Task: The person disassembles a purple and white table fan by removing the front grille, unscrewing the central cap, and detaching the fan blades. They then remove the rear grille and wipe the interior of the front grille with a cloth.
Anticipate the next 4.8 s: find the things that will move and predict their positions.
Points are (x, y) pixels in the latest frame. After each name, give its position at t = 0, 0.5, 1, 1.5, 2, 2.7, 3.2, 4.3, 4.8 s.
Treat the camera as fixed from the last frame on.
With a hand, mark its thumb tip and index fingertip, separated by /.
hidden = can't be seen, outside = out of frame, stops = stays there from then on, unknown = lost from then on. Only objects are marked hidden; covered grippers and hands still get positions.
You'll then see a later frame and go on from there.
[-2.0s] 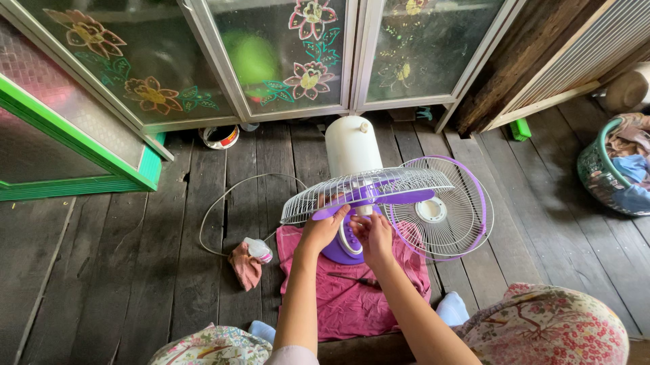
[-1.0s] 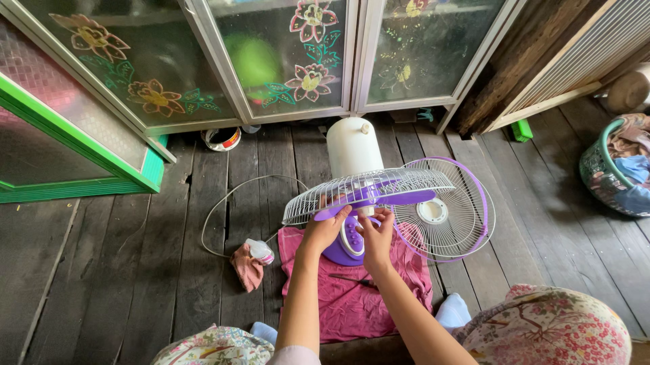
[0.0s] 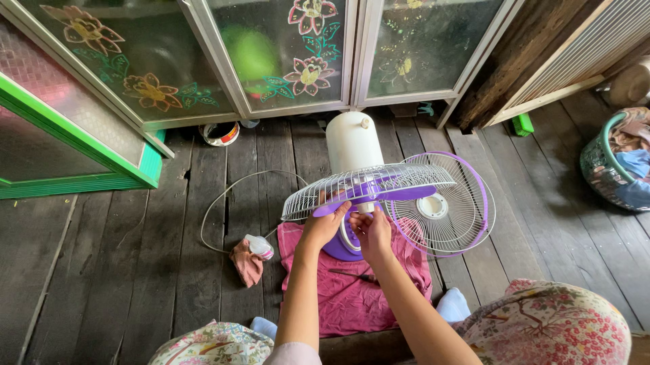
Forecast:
right hand: (377, 207)/(365, 209) (376, 208)/(374, 210) (371, 209)/(376, 208) (376, 208)/(373, 208) (372, 209)/(378, 207) (379, 210)/(367, 208) (369, 210)/(372, 205) (361, 200)/(377, 196) (357, 233)/(372, 217)

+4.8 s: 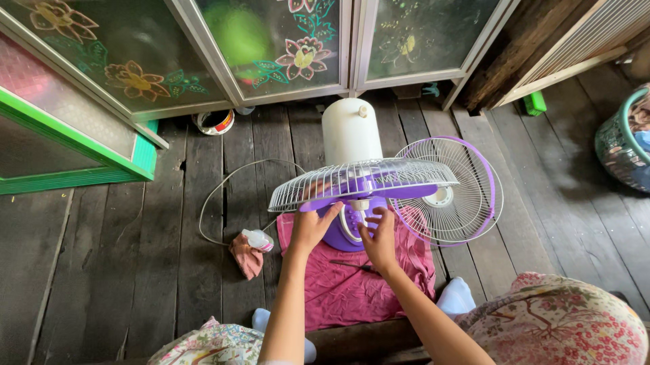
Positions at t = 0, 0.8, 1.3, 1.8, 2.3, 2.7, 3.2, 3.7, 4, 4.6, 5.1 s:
white blade cap: (360, 205) (360, 205) (360, 205) (360, 205) (360, 205) (357, 168) (356, 161) (357, 163) (354, 163) stops
purple fan blades: (359, 190) (366, 149) (366, 149) (366, 149) (366, 149) (356, 157) (356, 153) stops
purple and white table fan: (354, 168) (357, 175) (356, 160) (358, 148) (355, 134) stops
left hand: (341, 204)/(332, 189) (383, 190)/(367, 155) (371, 137)/(354, 120) (366, 83)/(343, 90) (320, 139)/(310, 132) (332, 164)/(331, 158) (332, 162)/(335, 162) (337, 165)/(334, 163) (337, 166)/(332, 165) (353, 166)/(351, 153) (362, 171)/(343, 153)
right hand: (357, 227)/(373, 210) (359, 261)/(354, 246) (362, 263)/(355, 244) (362, 266)/(355, 244) (348, 220)/(349, 217) (348, 171)/(363, 157) (347, 190)/(339, 182) (351, 168)/(368, 150) (350, 177)/(343, 160) (365, 178)/(367, 156) (367, 179)/(373, 153)

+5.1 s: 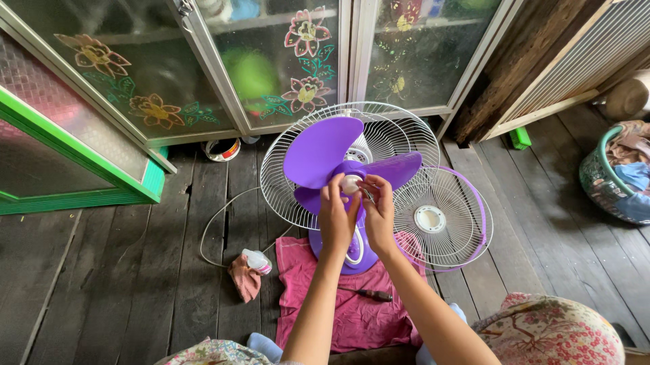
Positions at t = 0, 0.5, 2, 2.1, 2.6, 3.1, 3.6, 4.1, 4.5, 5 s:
left hand: (359, 194)/(342, 177) (357, 191)/(345, 185) (294, 172)/(274, 154) (296, 174)/(286, 160) (295, 180)/(286, 171) stops
right hand: (364, 201)/(368, 178) (364, 203)/(367, 184) (350, 202)/(362, 185) (348, 204)/(351, 185) (348, 199)/(361, 180) (365, 183)/(372, 184) (371, 181)/(358, 195) (354, 198)/(362, 176) (356, 199)/(369, 185) (359, 187)/(364, 193)

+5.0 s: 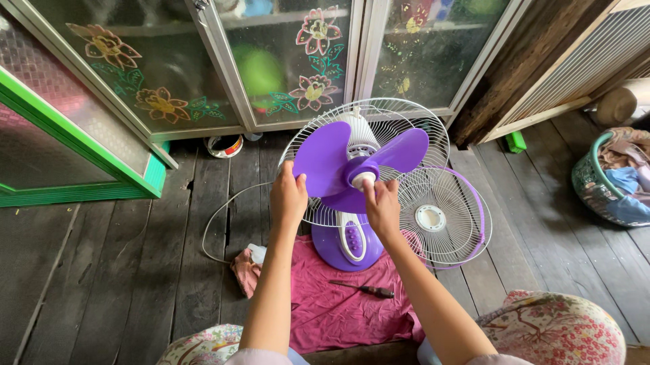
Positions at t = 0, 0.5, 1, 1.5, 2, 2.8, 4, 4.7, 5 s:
white blade cap: (364, 180) (360, 180) (362, 181) (363, 182) (363, 185) (395, 266) (375, 271) stops
left hand: (303, 173)/(295, 167) (303, 175)/(294, 168) (303, 175)/(294, 167) (303, 175)/(295, 167) (302, 177)/(293, 170) (317, 213)/(304, 199) (331, 228)/(330, 220) (352, 189)/(336, 175) (332, 181)/(333, 176)
right hand: (365, 182)/(370, 188) (357, 189)/(357, 170) (378, 180)/(365, 192) (355, 185)/(369, 166) (374, 179)/(353, 190) (399, 259)/(397, 260) (379, 271)/(377, 266) (361, 184)/(380, 165) (362, 181)/(378, 165)

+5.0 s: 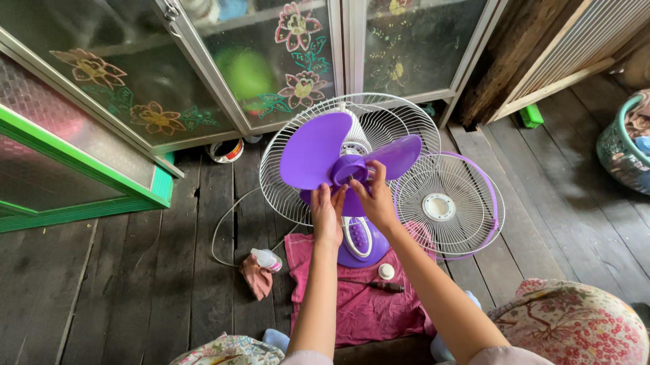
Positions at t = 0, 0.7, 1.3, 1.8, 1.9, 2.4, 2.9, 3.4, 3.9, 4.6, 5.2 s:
purple fan blades: (350, 170) (348, 179) (353, 189) (382, 197) (409, 193) (479, 208) (468, 221) (471, 226) (453, 229) (457, 218) (461, 219)
purple-rimmed front grille: (439, 207) (439, 207) (439, 207) (439, 207) (439, 207) (439, 207) (439, 207) (432, 211) (407, 178) stops
left hand: (322, 185)/(325, 179) (319, 194)/(321, 185) (325, 204)/(329, 199) (354, 214)/(354, 210) (372, 218)/(371, 212) (398, 242)/(403, 238) (381, 235)/(378, 233) (379, 236)/(380, 237) (373, 217)/(372, 218) (375, 244)/(376, 241) (323, 229)/(327, 221)
right hand: (353, 182)/(368, 164) (349, 186)/(367, 174) (353, 195)/(370, 183) (384, 204)/(402, 192) (411, 200)/(430, 190) (484, 211)/(494, 218) (469, 230)/(477, 235) (472, 238)/(480, 241) (453, 241)/(460, 244) (441, 237)/(453, 231) (396, 231)/(395, 235)

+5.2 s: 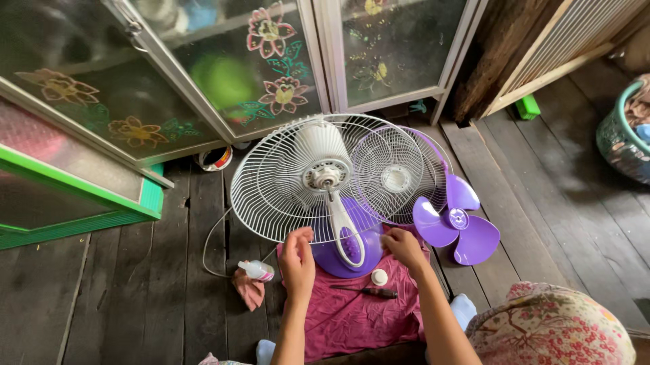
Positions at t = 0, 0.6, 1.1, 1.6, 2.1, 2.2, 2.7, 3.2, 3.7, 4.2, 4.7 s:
left hand: (304, 238)/(308, 230) (238, 167)/(238, 151) (241, 175)/(243, 159) stops
right hand: (385, 235)/(383, 238) (314, 186)/(331, 166) (309, 179)/(327, 161) (323, 191)/(319, 170) (311, 192)/(308, 185) (311, 206)/(309, 204) (338, 176)/(338, 169) (340, 173)/(339, 163) (356, 166)/(352, 164) (348, 169)/(335, 176) (363, 169)/(358, 166)

